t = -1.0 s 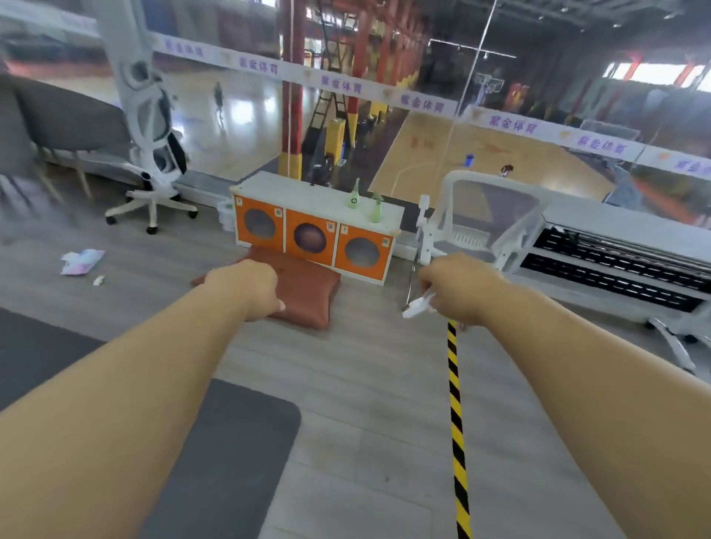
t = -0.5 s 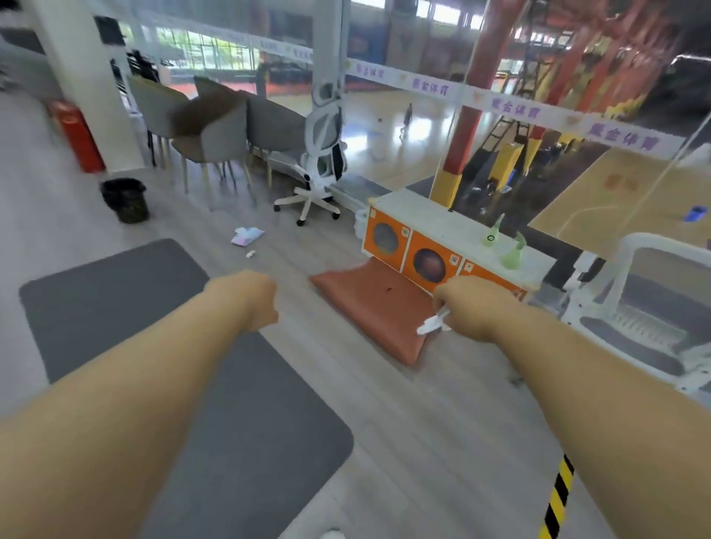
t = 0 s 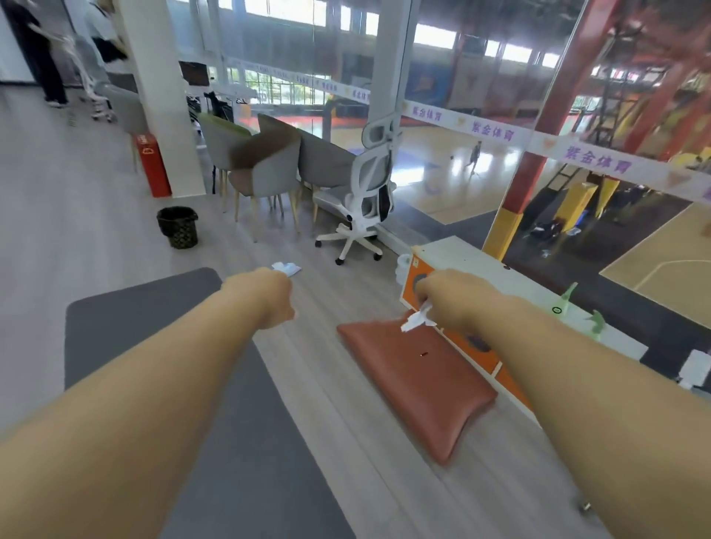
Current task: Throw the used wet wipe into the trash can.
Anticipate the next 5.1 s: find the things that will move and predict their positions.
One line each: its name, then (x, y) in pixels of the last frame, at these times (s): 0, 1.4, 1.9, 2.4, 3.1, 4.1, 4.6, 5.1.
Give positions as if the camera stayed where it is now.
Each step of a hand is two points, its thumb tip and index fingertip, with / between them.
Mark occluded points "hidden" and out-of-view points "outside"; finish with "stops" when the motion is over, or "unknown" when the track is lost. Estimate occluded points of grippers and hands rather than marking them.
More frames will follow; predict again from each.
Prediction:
white used wet wipe: (417, 320) (323, 197) (304, 210) (292, 239) (280, 293) (258, 222) (231, 178) (214, 162)
crumpled white wet wipe: (283, 291) (283, 291) (283, 291) (283, 291) (278, 291) (256, 221) (229, 176) (211, 161)
left hand: (295, 307)/(288, 287) (271, 202)/(261, 205) (261, 209)/(256, 213) (262, 241)/(258, 246) (261, 287)/(257, 289) (234, 219)/(230, 224) (206, 178)/(201, 182) (187, 162)/(182, 167)
right hand: (434, 307)/(432, 308) (330, 191)/(326, 193) (308, 205)/(306, 207) (294, 236)/(295, 238) (282, 291)/(281, 289) (260, 218)/(261, 221) (233, 174)/(233, 177) (215, 158)/(215, 159)

